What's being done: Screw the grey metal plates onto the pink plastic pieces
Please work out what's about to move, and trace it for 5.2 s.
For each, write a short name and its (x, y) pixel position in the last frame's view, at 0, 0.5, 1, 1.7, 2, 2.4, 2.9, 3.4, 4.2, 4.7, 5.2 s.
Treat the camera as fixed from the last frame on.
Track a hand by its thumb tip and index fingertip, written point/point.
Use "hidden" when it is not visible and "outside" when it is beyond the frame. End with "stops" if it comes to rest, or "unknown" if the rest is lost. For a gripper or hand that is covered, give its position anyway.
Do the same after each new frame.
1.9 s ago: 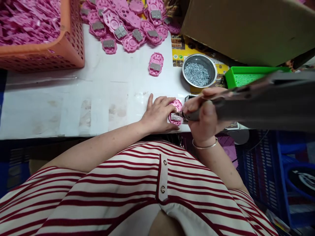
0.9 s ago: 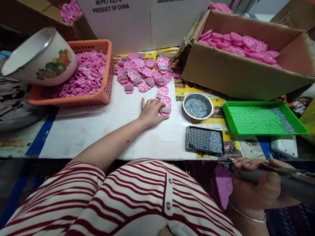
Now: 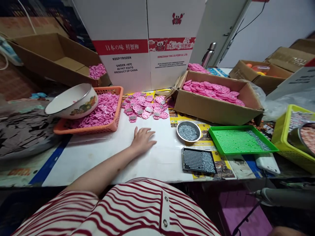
stack of pink plastic pieces: hidden hidden hidden hidden hidden (192, 70) (138, 131) (137, 140) (136, 147) stops
left hand: (156, 140)/(155, 132) (155, 152)/(156, 147) (153, 154)/(156, 151) (153, 155)/(155, 150) (154, 156)/(156, 150) (156, 153)/(157, 147) (128, 134)/(126, 130) (130, 138)/(133, 136) (131, 141)/(132, 138) stops

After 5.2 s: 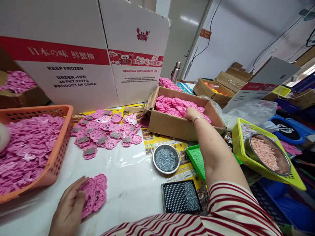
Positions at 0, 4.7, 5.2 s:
left hand: (83, 188)/(87, 179) (176, 115)/(169, 115) (169, 116)/(167, 118)

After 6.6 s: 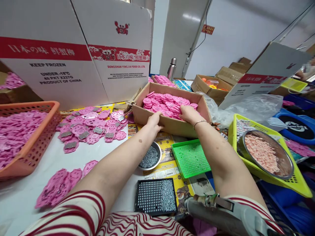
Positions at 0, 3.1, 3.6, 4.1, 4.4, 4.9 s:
stack of pink plastic pieces: (58, 187) (58, 187) (49, 176) (3, 197) outside outside
brown cardboard box of pink pieces: (170, 110) (102, 118) stops
stack of pink plastic pieces: hidden (116, 159) (96, 167) (74, 176) (59, 181) (64, 177)
left hand: (163, 110)/(159, 113) (112, 154)/(117, 152) (94, 175)/(97, 162) (39, 202)/(48, 180) (42, 202)/(49, 180) (43, 200)/(42, 182)
right hand: (177, 115)/(180, 111) (113, 156)/(117, 157) unknown

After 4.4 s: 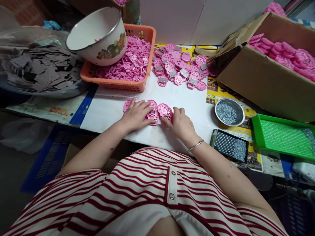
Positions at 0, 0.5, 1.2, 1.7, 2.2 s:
stack of pink plastic pieces: (134, 108) (134, 108) (128, 110) (134, 111) (132, 108)
stack of pink plastic pieces: (164, 113) (166, 111) (164, 113) (178, 120) (170, 117)
left hand: (154, 120)/(154, 109) (154, 119)/(151, 109) (164, 117)/(160, 104) (190, 135)/(188, 119) (133, 112)/(118, 98)
right hand: (162, 117)/(171, 111) (166, 116)/(173, 111) (172, 117)/(178, 116) (193, 114)/(196, 110) (154, 118)/(161, 110)

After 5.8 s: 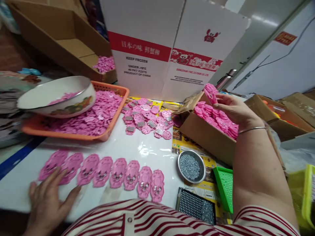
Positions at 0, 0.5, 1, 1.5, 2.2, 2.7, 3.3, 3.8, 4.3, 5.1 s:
pink plastic piece: (210, 92) (145, 141) (146, 142) (145, 135) (51, 155) (26, 152) (33, 150) (22, 158) stops
pink plastic piece: (213, 96) (147, 144) (154, 140) (159, 144) (166, 171) (163, 173) (162, 169) (159, 175) stops
left hand: (80, 187)/(67, 168) (84, 177)/(70, 163) (103, 162)/(98, 147) (152, 147)/(150, 131) (64, 164)/(56, 131) (35, 158)/(24, 135) (47, 151)/(46, 137) (10, 120)/outside (6, 105)/outside outside
right hand: (213, 102)/(210, 95) (142, 148)/(149, 142) (150, 143)/(160, 140) (156, 146)/(166, 144) (163, 172)/(174, 172) (161, 171)/(172, 173) (162, 171)/(173, 172) (162, 164)/(169, 158) (155, 166)/(163, 155) (150, 164)/(160, 152)

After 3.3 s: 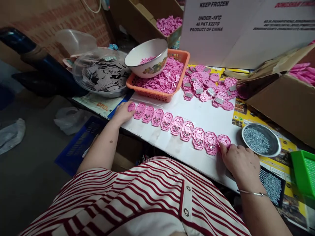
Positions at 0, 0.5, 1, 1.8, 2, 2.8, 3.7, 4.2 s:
handful of grey metal plates: hidden hidden hidden (95, 62) (99, 63) (165, 128) (183, 146) (186, 150)
left hand: (135, 110)/(132, 102) (119, 88)/(109, 73) (116, 78)/(111, 70) (93, 46)/(97, 53) (91, 51)/(97, 53) unknown
right hand: (222, 145)/(231, 151) (224, 138)/(232, 136) (219, 137)/(226, 131) (215, 134)/(224, 127) (211, 134)/(220, 126) (176, 127)/(178, 126) (190, 149)/(190, 138) (196, 159)/(197, 147)

